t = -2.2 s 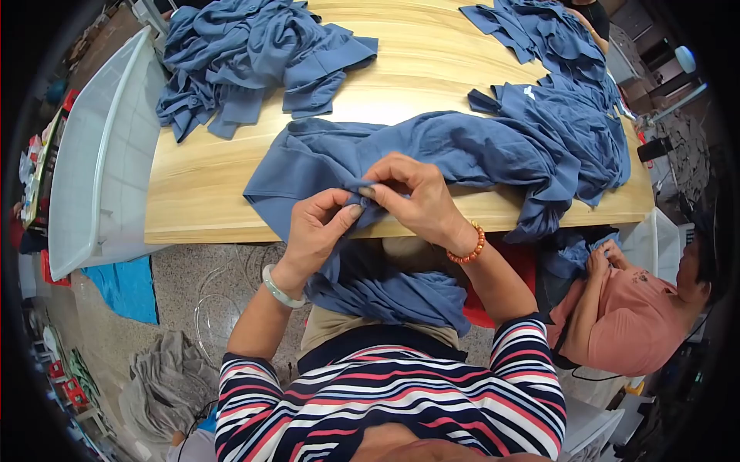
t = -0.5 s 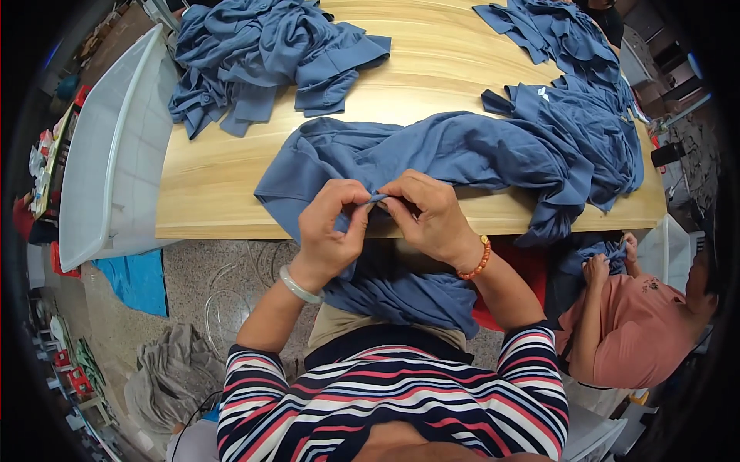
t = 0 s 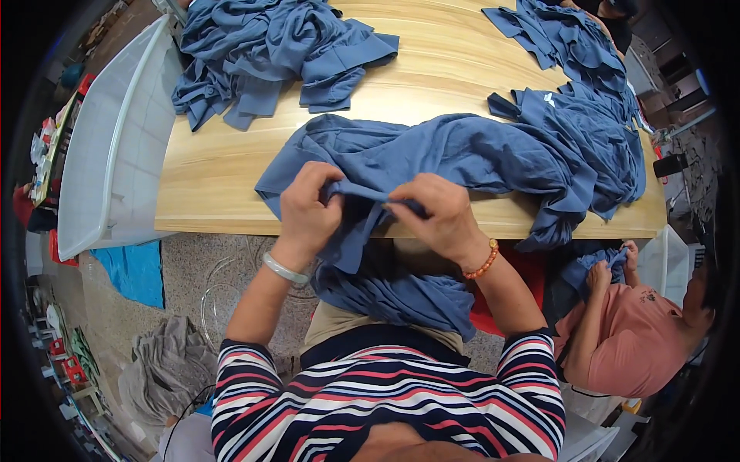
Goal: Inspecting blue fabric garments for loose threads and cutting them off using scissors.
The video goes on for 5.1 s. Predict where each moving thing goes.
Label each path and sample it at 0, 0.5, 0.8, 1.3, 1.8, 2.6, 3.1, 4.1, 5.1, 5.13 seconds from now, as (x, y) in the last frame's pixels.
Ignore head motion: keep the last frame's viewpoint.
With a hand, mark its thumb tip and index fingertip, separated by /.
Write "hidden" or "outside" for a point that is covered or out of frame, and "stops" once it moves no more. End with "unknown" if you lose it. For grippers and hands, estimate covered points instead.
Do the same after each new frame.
blue polo shirt: (425, 159) (424, 159) (420, 158) (455, 155) (467, 158) (430, 159) (426, 158) (433, 161) (442, 157) (445, 157)
left hand: (337, 192)/(342, 178) (342, 199)/(343, 192) (334, 191)/(339, 180) (338, 199)/(342, 176) (376, 231)/(366, 216) (350, 224)/(354, 224) (354, 206)/(357, 211) (358, 211)/(362, 195) (355, 214)/(354, 205) (355, 215)/(354, 207)
right hand: (399, 202)/(399, 195) (361, 196)/(356, 185) (366, 197)/(366, 191) (358, 196)/(366, 183) (386, 159)/(387, 157) (372, 188)/(376, 183) (374, 198)/(374, 195) (379, 210)/(377, 198) (384, 214)/(384, 207) (381, 217)/(381, 210)

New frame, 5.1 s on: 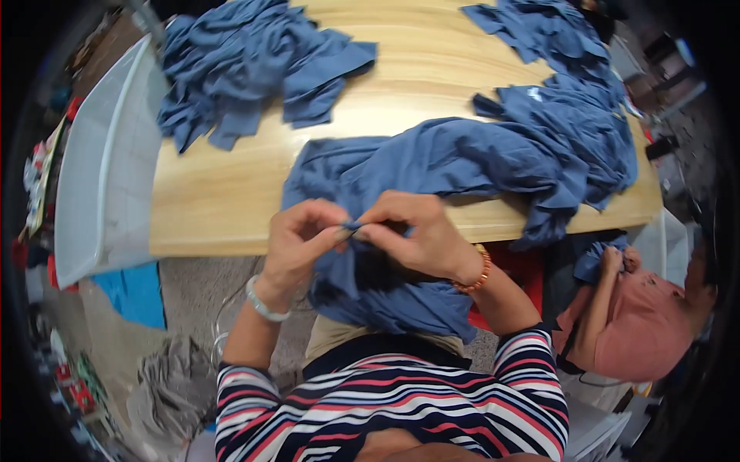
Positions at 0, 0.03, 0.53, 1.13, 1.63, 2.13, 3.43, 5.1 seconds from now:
blue polo shirt: (428, 164) (431, 163) (458, 164) (461, 162) (403, 176) (313, 113) (220, 34) hidden
blue polo shirt: (399, 310) (399, 310) (399, 310) (399, 310) (399, 310) (399, 310) (387, 104) (377, 164)
left hand: (343, 230)/(341, 221) (342, 231)/(341, 223) (343, 231)/(338, 223) (333, 220)/(338, 211) (229, 207)/(216, 180) (276, 82)/(263, 51) (209, 197)/(219, 159) (244, 250)/(244, 239)
right hand: (371, 228)/(371, 221) (369, 231)/(368, 224) (364, 233)/(366, 225) (361, 232)/(362, 226) (440, 179)/(436, 156) (452, 200)/(440, 169) (561, 141)/(554, 109) (471, 118)/(463, 106)

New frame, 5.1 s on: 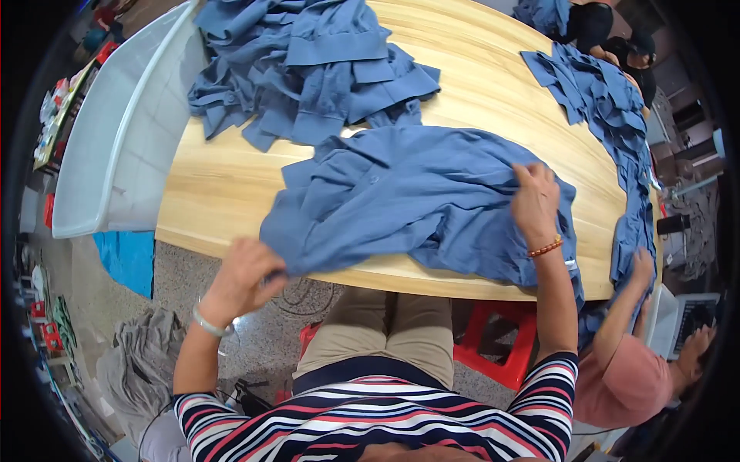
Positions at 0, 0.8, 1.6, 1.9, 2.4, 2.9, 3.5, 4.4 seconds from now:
blue polo shirt: (416, 202) (495, 202) (478, 207) (466, 209) (480, 209) (489, 208) (514, 213) (510, 209)
left hand: (265, 263)/(268, 254) (362, 173)/(362, 161) (378, 203)/(381, 183) (401, 210)/(399, 199) (399, 209)/(400, 205) (382, 193)/(377, 199) (386, 198)/(395, 182) (383, 203)/(379, 194)
right hand: (515, 177)/(510, 163) (384, 171)/(385, 164) (397, 181)/(398, 178) (410, 177)/(408, 176) (416, 180)/(417, 173) (406, 190)/(405, 182) (400, 207)/(403, 195) (395, 210)/(400, 203)

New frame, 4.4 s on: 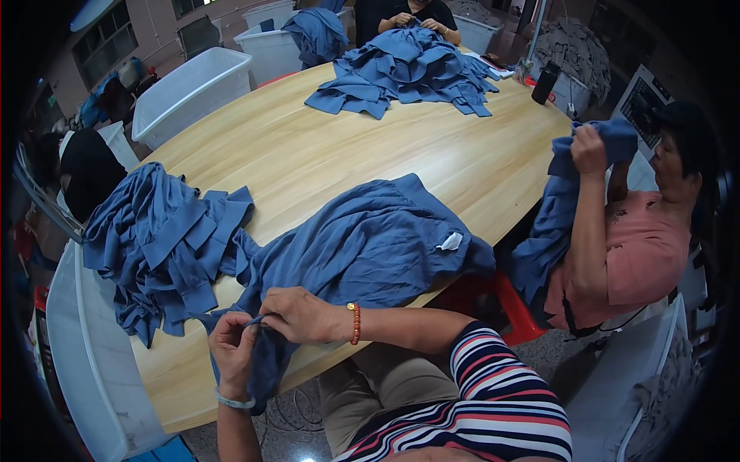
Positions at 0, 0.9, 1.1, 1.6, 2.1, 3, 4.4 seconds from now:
left hand: (255, 325)/(249, 322) (251, 331)/(249, 329) (245, 331)/(243, 329) (253, 338)/(246, 326) (248, 330)/(248, 328) (259, 344)/(258, 342) (256, 341)/(254, 344)
right hand: (268, 323)/(267, 316) (275, 316)/(279, 306) (267, 317)/(261, 306) (259, 335)/(256, 328) (260, 334)/(259, 327) (250, 318)/(247, 316) (268, 340)/(263, 333)

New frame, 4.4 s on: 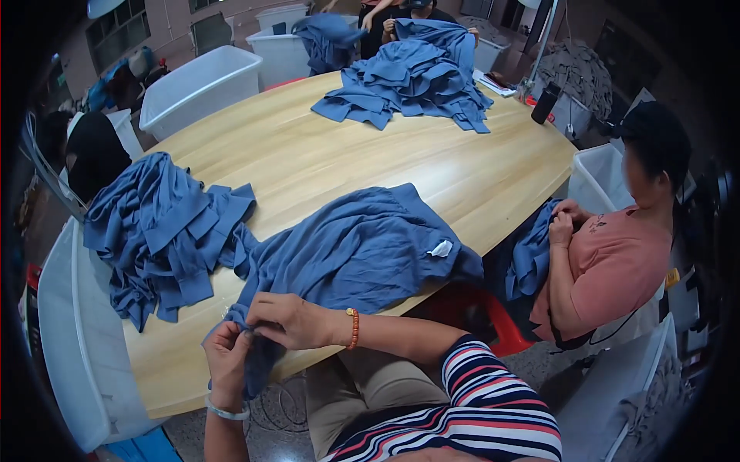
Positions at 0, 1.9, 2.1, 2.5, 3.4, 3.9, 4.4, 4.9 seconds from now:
blue polo shirt: (347, 254) (353, 253) (354, 252) (358, 249) (351, 254) (313, 291) (315, 307) (333, 294)
left hand: (249, 330)/(247, 333) (255, 329)/(253, 324) (252, 330)/(255, 324) (232, 329)/(232, 318) (247, 330)/(244, 321) (272, 349)/(264, 336) (260, 367)/(263, 360) (247, 356)/(251, 362)
right hand: (261, 329)/(257, 321) (269, 322)/(271, 318) (273, 327)/(276, 321) (264, 311)/(259, 297) (256, 320)/(253, 314) (259, 285)/(260, 284) (257, 314)/(258, 309) (253, 355)/(251, 348)

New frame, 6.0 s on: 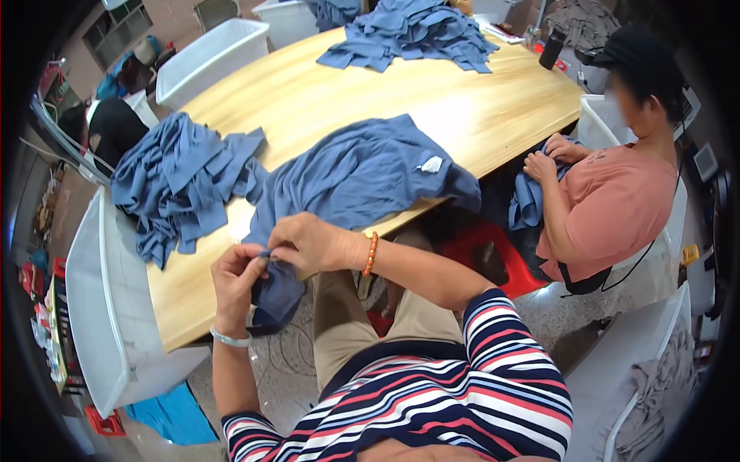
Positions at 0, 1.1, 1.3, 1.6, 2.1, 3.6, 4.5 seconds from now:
blue polo shirt: (347, 185) (360, 176) (353, 178) (335, 193) (327, 201) (183, 175) (296, 138)
pile of blue shirts: (183, 182) (183, 182) (183, 182) (183, 182) (183, 182) (196, 190) (301, 158)
left hand: (263, 257)/(262, 251) (265, 247)/(262, 243) (266, 249)/(264, 243) (271, 244)/(268, 240) (298, 254)/(297, 245) (169, 211)/(160, 225) (279, 170)/(253, 178)
right hand: (278, 255)/(276, 247) (284, 246)/(289, 240) (282, 250)/(286, 246) (286, 238)/(287, 237) (305, 247)/(299, 244) (200, 134)/(205, 137) (346, 121)/(345, 131)

